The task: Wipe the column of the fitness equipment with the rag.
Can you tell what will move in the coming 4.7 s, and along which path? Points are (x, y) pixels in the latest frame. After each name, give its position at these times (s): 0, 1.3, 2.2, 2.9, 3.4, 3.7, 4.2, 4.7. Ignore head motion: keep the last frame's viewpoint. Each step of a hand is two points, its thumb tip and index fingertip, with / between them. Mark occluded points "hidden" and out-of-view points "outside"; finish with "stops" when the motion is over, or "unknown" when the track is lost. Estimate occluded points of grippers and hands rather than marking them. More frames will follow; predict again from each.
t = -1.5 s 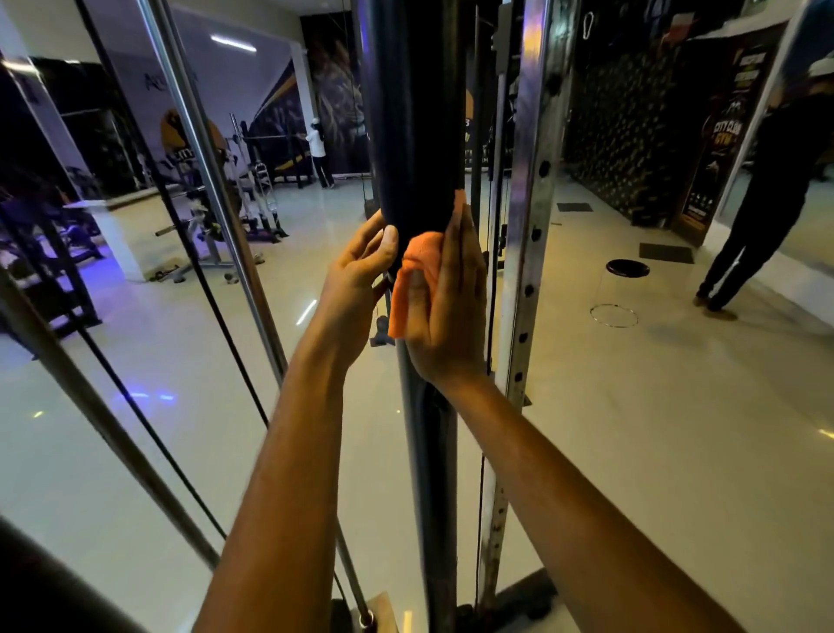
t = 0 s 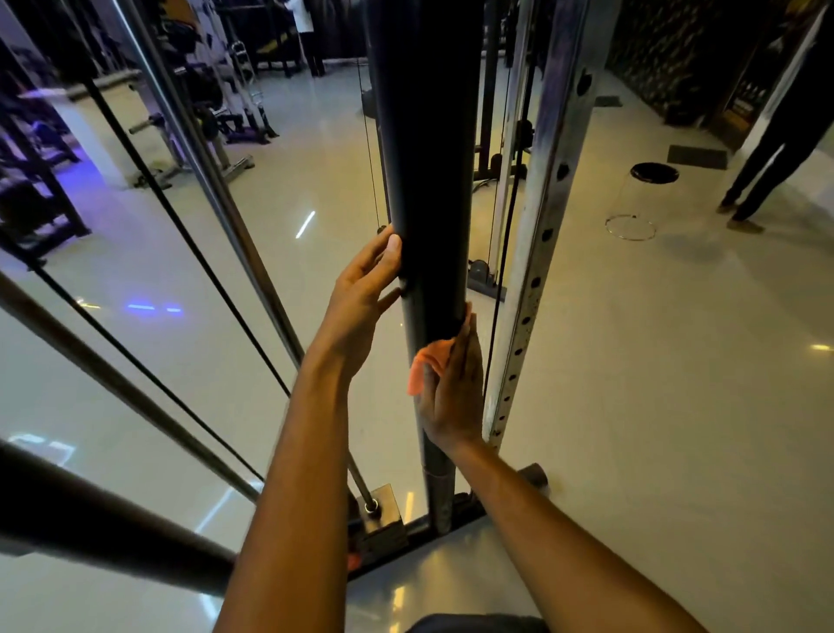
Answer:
orange rag: (437, 359) (443, 377) (439, 387) (446, 446) (443, 462) (440, 448) (440, 454) (442, 474)
left hand: (398, 248)/(399, 231) (410, 314)/(414, 302) (410, 346)/(422, 340) (416, 392)/(422, 383) (420, 418)/(423, 396) (421, 421)/(423, 397) (423, 442)/(422, 420) (422, 460)/(419, 438)
right hand: (418, 355)/(469, 315) (423, 378)/(469, 333) (418, 394)/(461, 352) (430, 448)/(464, 415) (431, 469)/(457, 436) (433, 444)/(459, 422) (439, 452)/(459, 425) (436, 475)/(460, 453)

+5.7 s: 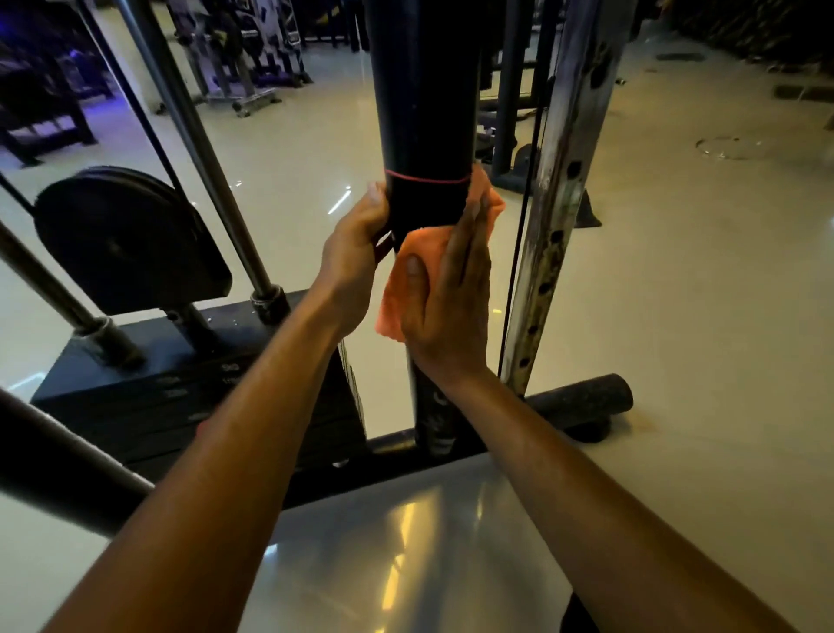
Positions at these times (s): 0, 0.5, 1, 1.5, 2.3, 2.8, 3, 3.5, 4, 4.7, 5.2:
orange rag: (437, 256) (434, 289) (432, 332) (435, 365) (437, 350) (434, 361) (435, 383) (443, 393) (454, 413) (454, 438) (453, 444)
left hand: (372, 191)/(409, 190) (394, 226)/(415, 215) (395, 247)/(402, 229) (400, 278)/(411, 265) (406, 301)/(417, 290) (404, 302)/(421, 296) (402, 302)/(424, 298) (406, 320)/(423, 316) (413, 358)/(432, 362) (420, 399)/(420, 384) (419, 406)/(429, 401)
right hand: (409, 260)/(471, 211) (416, 292)/(472, 250) (414, 334)/(468, 291) (411, 368)/(463, 328) (418, 351)/(472, 311) (424, 357)/(473, 322) (410, 389)/(470, 344) (423, 403)/(466, 350) (427, 431)/(462, 392) (433, 444)/(471, 417) (425, 443)/(470, 429)

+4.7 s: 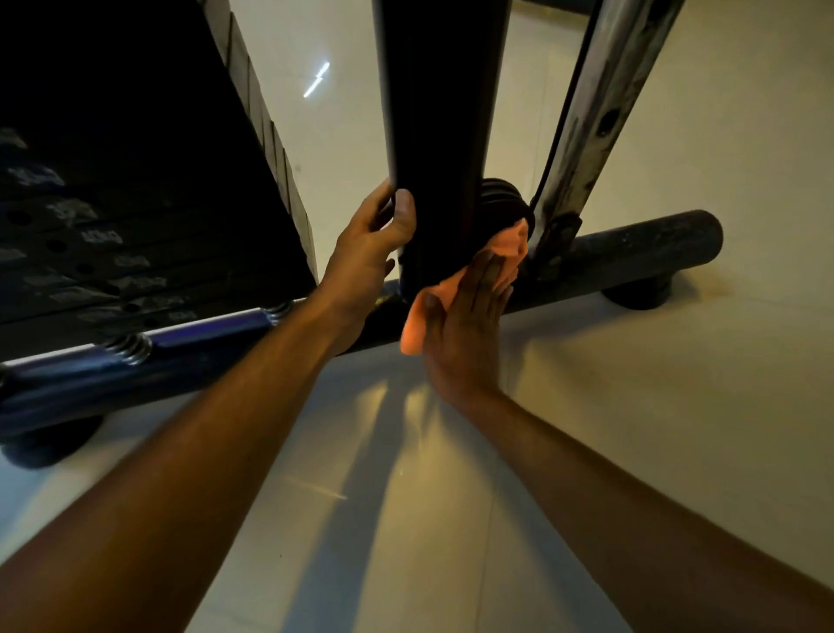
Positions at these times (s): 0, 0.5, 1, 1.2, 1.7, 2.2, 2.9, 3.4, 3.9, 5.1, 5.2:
orange rag: (463, 285) (458, 297) (462, 304) (468, 307) (454, 303) (462, 310) (466, 307) (476, 304) (472, 301) (470, 316) (466, 325)
left hand: (408, 198)/(408, 188) (406, 218)/(424, 220) (413, 246)/(419, 241) (412, 250)/(417, 249) (395, 249)/(422, 256) (399, 251)/(421, 242) (403, 255)/(420, 247) (406, 258)/(422, 250) (406, 258)/(422, 251) (417, 266)/(421, 239) (423, 274)/(421, 244)
right hand: (428, 292)/(491, 251) (416, 293)/(484, 278) (416, 309)/(484, 277) (433, 317)/(488, 283) (416, 304)/(480, 276) (432, 313)/(495, 278) (437, 311)/(490, 285) (454, 306)/(504, 282) (448, 298)/(501, 286) (449, 312)/(485, 269) (459, 317)/(485, 271)

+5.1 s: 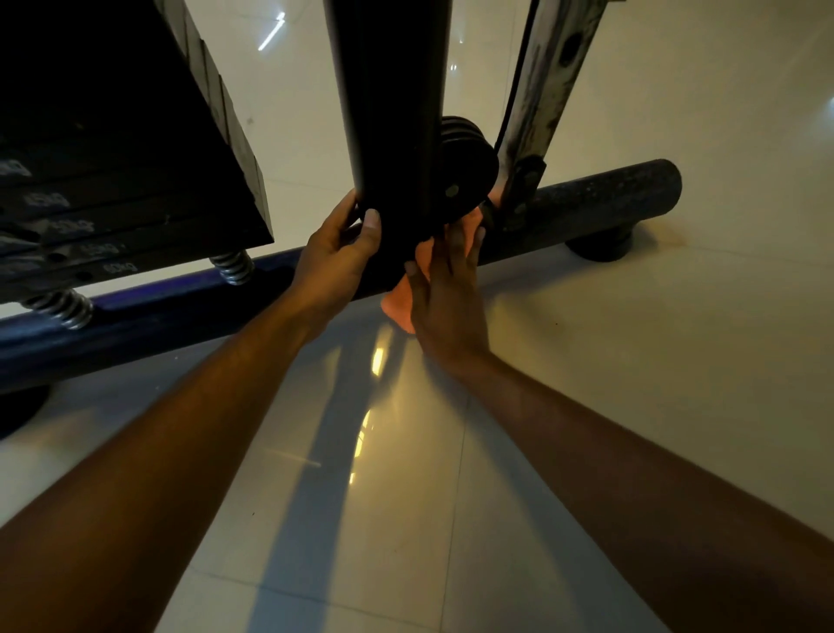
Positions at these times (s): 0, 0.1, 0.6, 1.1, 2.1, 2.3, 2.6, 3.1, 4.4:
orange rag: (435, 268) (431, 276) (456, 310) hidden hidden hidden hidden hidden hidden
left hand: (376, 211)/(380, 184) (383, 219)/(380, 189) (382, 271)/(369, 245) unknown
right hand: (413, 263)/(449, 218) (424, 268)/(448, 220) (444, 292)/(446, 267) unknown

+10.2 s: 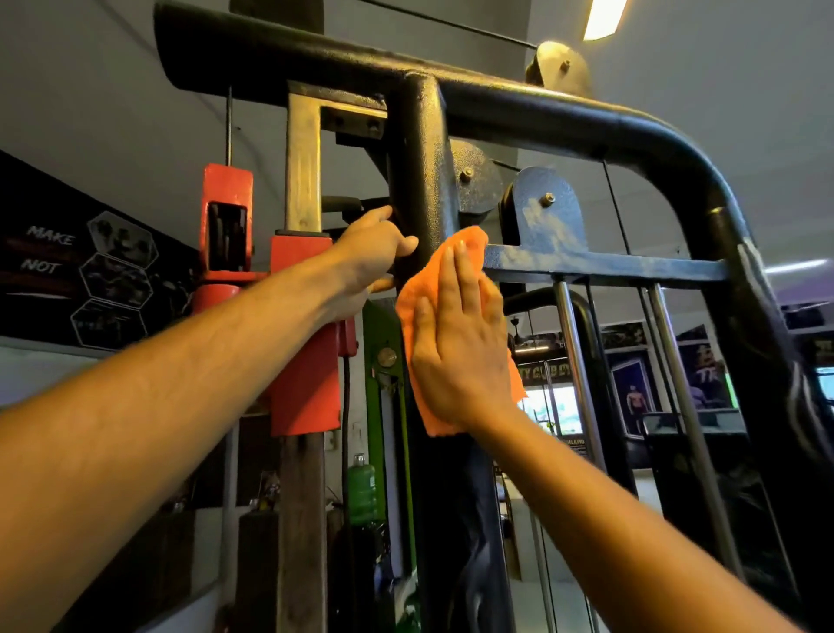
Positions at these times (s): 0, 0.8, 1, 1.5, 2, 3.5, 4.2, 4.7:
orange rag: (453, 333) (467, 428) (461, 400) (471, 420) (478, 464) outside outside outside
left hand: (410, 249)/(390, 209) (420, 288)/(404, 246) (418, 300)/(413, 262) (420, 327)/(418, 290) (416, 341)/(411, 301) (423, 467)/(413, 423) (423, 523)/(412, 469) (427, 573)/(413, 510)
right hand: (423, 300)/(456, 248) (429, 405)/(469, 340) (437, 369)/(476, 314) (435, 388)/(482, 330) (427, 438)/(480, 374) outside/(500, 574) outside/(506, 587) outside

